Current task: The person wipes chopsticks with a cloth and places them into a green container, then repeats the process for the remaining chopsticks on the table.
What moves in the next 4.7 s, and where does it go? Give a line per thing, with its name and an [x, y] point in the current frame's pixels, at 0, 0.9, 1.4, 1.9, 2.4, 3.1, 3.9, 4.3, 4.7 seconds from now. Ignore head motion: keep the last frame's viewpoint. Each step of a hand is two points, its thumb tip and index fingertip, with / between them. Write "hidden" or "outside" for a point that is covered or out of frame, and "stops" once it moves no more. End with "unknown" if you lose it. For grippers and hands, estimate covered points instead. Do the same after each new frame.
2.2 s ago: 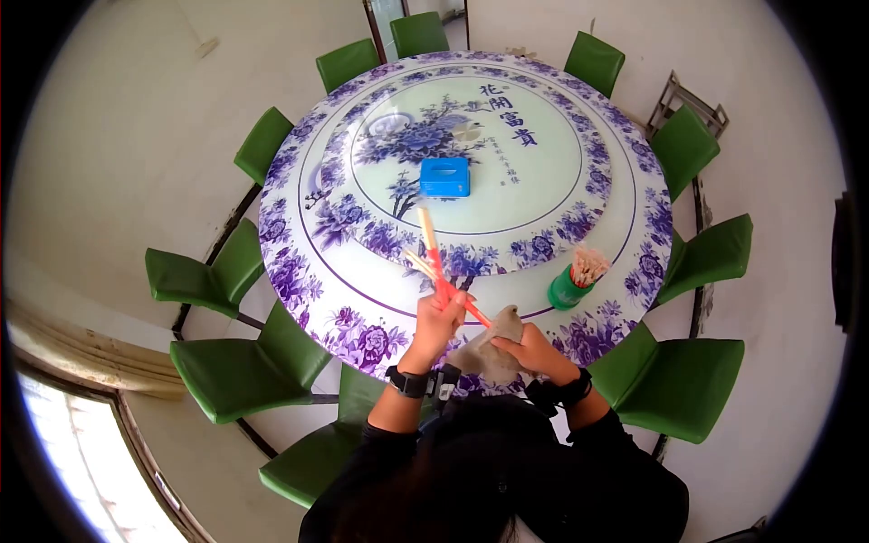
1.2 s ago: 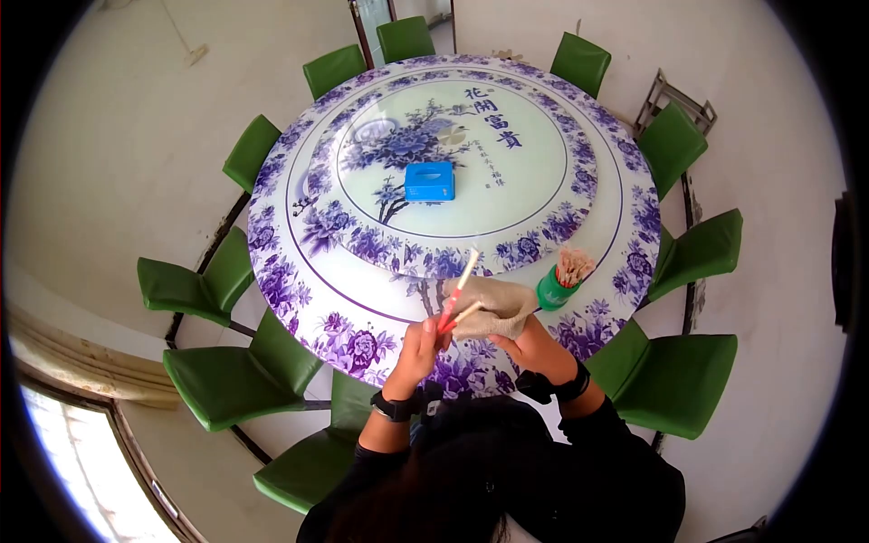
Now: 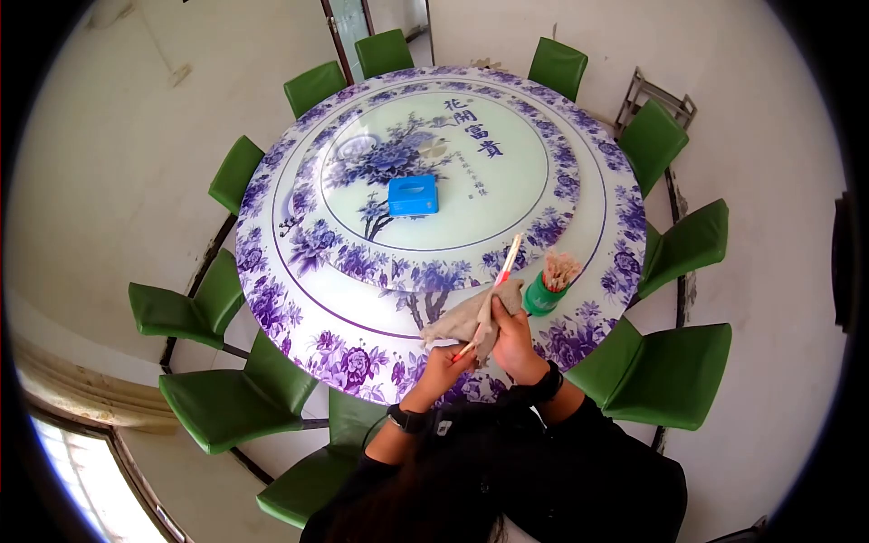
beige cloth: [471, 318] [469, 327] [461, 364] [508, 350] [454, 341] [476, 361] [469, 373] [519, 352] [619, 329]
small bunch of red-wrapped chopsticks: [492, 296] [494, 292] [427, 337] [361, 333] [410, 335] [352, 331] [423, 355] [498, 338] [564, 258]
left hand: [475, 355]/[473, 362] [466, 340]/[470, 345] [443, 326]/[456, 330] [329, 315]/[347, 316] [405, 318]/[427, 329] [304, 322]/[328, 330] [422, 339]/[422, 363] [454, 312]/[465, 344] [535, 237]/[542, 267]
right hand: [498, 299]/[488, 294] [487, 314]/[475, 314] [460, 364]/[459, 358] [500, 348]/[500, 347] [447, 360]/[438, 351] [479, 355]/[477, 353] [487, 343]/[471, 348] [527, 327]/[513, 335] [628, 309]/[618, 312]

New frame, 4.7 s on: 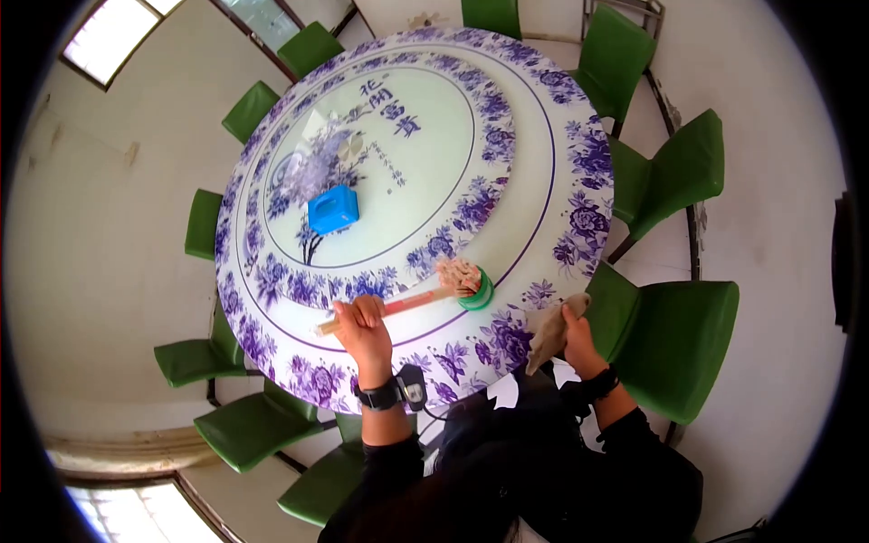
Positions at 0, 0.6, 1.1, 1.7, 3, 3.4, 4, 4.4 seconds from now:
beige cloth: [551, 333] [544, 311] [553, 313] [556, 322] [489, 274] [497, 298] [484, 296] [482, 291]
small bunch of red-wrapped chopsticks: [388, 308] [394, 282] [409, 245] [441, 254] [403, 351] [411, 336] [441, 342] [451, 338]
large bundle of red-wrapped chopsticks: [460, 278] [460, 278] [460, 278] [460, 278] [460, 278] [460, 278] [471, 307] [470, 301]
left hand: [332, 304]/[358, 327] [365, 265]/[383, 288] [391, 214]/[406, 241] [442, 221]/[443, 249] [376, 332]/[389, 354] [383, 318]/[401, 339] [440, 326]/[455, 340] [459, 329]/[470, 325]
right hand: [561, 307]/[552, 309] [565, 292]/[556, 288] [576, 295]/[570, 290] [575, 303]/[566, 298] [499, 293]/[490, 280] [480, 341]/[480, 299] [476, 322]/[475, 291] [476, 316]/[483, 291]

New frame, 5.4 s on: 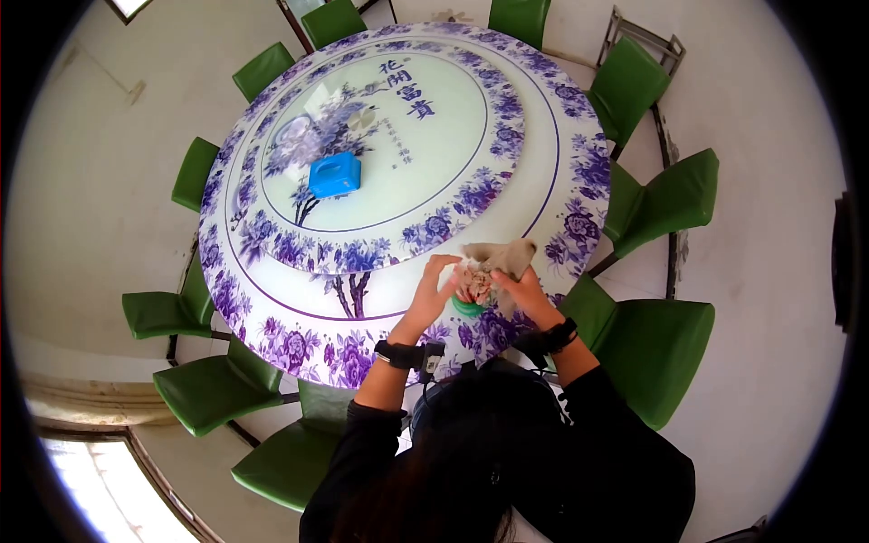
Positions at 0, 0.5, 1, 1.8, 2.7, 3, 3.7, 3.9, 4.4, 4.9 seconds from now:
left hand: [458, 277]/[459, 262] [470, 286]/[459, 262] [458, 263]/[465, 260] [464, 273]/[472, 264] [463, 263]/[468, 267] [461, 263]/[468, 265] [462, 270]/[464, 261] [446, 301]/[442, 268] [471, 305]/[467, 269] [475, 294]/[470, 272]
right hand: [494, 277]/[494, 259] [472, 289]/[476, 262] [487, 273]/[488, 261] [466, 290]/[471, 264] [485, 261]/[486, 256] [514, 260]/[516, 264] [485, 269]/[478, 270] [494, 290]/[496, 264] [476, 294]/[471, 279] [455, 303]/[452, 285]

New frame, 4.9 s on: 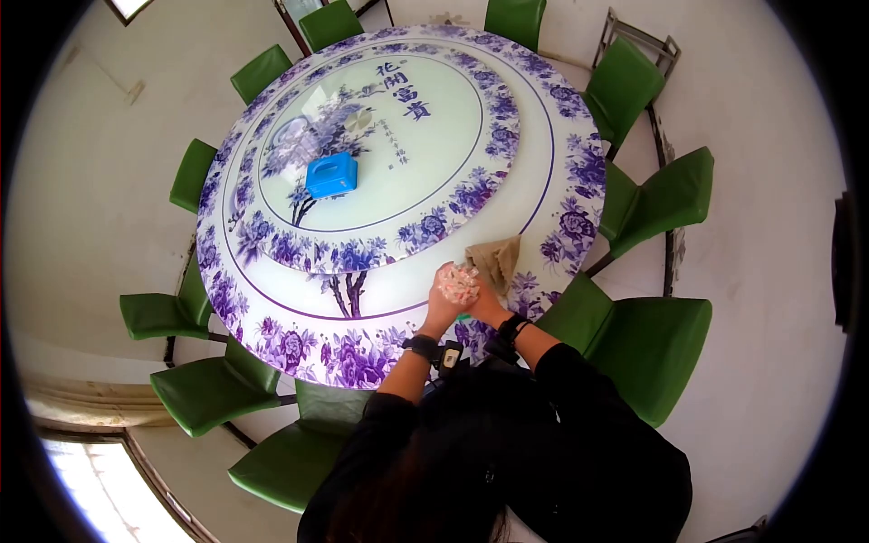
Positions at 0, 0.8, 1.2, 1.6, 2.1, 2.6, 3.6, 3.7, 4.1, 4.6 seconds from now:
large bundle of red-wrapped chopsticks: [458, 284] [441, 275] [451, 273] [440, 269] [451, 272] [469, 261] [485, 267] [482, 269] [465, 263] [467, 260]
green plastic container: [463, 316] [459, 314] [460, 312] [461, 310] [462, 308] [461, 304] [444, 315] [469, 309] [449, 287] [449, 287]
left hand: [471, 291]/[466, 269] [457, 279]/[447, 262] [464, 278]/[457, 260] [454, 270]/[446, 256] [471, 280]/[454, 255] [458, 308]/[448, 273] [477, 311]/[459, 273] [477, 310]/[461, 272] [463, 295]/[450, 263] [462, 289]/[450, 259]
right hand: [451, 300]/[447, 283] [448, 305]/[459, 271] [449, 304]/[454, 278] [451, 303]/[460, 271] [441, 293]/[447, 266] [454, 279]/[459, 259] [469, 284]/[481, 250] [467, 288]/[477, 254] [441, 279]/[448, 252] [443, 281]/[444, 254]

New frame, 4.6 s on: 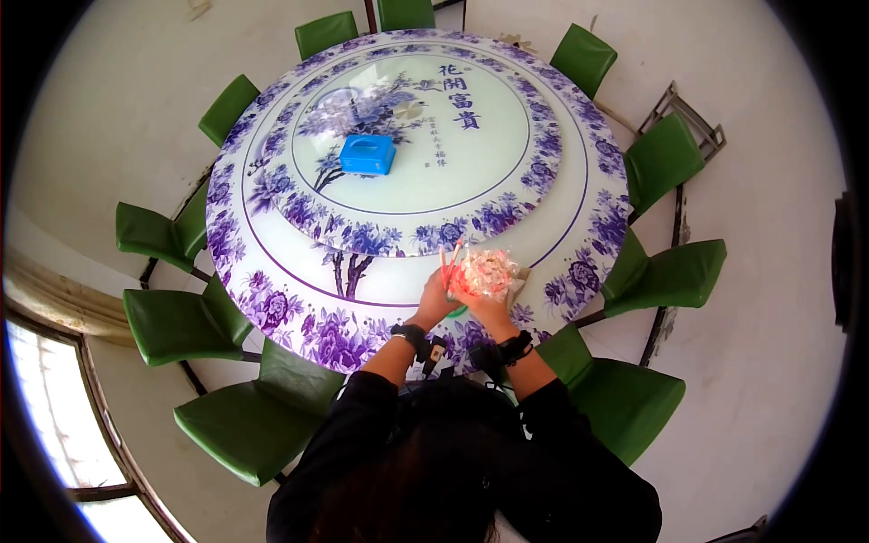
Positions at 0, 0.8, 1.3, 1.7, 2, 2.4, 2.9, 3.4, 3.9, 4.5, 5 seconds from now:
large bundle of red-wrapped chopsticks: [481, 277] [497, 303] [396, 318] [364, 310] [318, 304] [279, 294] [293, 302] [305, 294] [361, 262] [367, 271] [361, 294]
left hand: [465, 303]/[462, 272] [449, 290]/[435, 261] [399, 345]/[389, 330] [380, 319]/[379, 302] [360, 325]/[367, 310] [351, 321]/[348, 293] [356, 325]/[359, 303] [362, 297]/[366, 286] [385, 267]/[384, 261] [377, 302]/[381, 287] [375, 304]/[378, 294]
right hand: [454, 290]/[463, 265] [426, 303]/[433, 269] [387, 353]/[379, 323] [368, 327]/[370, 301] [346, 327]/[344, 303] [338, 329]/[354, 289] [341, 333]/[341, 305] [351, 299]/[356, 278] [381, 278]/[384, 262] [376, 298]/[380, 285] [384, 311]/[386, 307]

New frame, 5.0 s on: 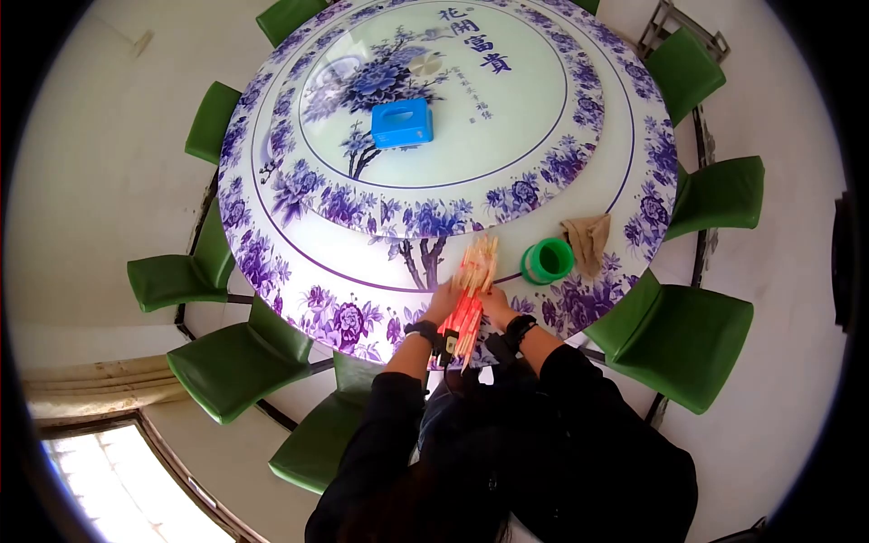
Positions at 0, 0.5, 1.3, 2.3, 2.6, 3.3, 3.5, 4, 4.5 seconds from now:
large bundle of red-wrapped chopsticks: [470, 293] [455, 311] stops
small bunch of red-wrapped chopsticks: hidden hidden hidden [432, 276] [482, 292] [518, 303] [524, 309] [525, 314] [513, 307]
left hand: [462, 289]/[461, 276] [408, 333]/[407, 327] [415, 326]/[410, 317] [423, 314]/[433, 317] [463, 339]/[470, 351] [419, 299]/[416, 297] [429, 300]/[421, 300] [441, 302]/[427, 301] [426, 314]/[430, 318]
right hand: [475, 293]/[473, 288] [498, 311]/[500, 310] [501, 301]/[499, 302] [482, 324]/[480, 311] [483, 293]/[468, 294] [518, 303]/[507, 310] [525, 313]/[512, 317] [524, 318]/[514, 322] [512, 311]/[498, 314]

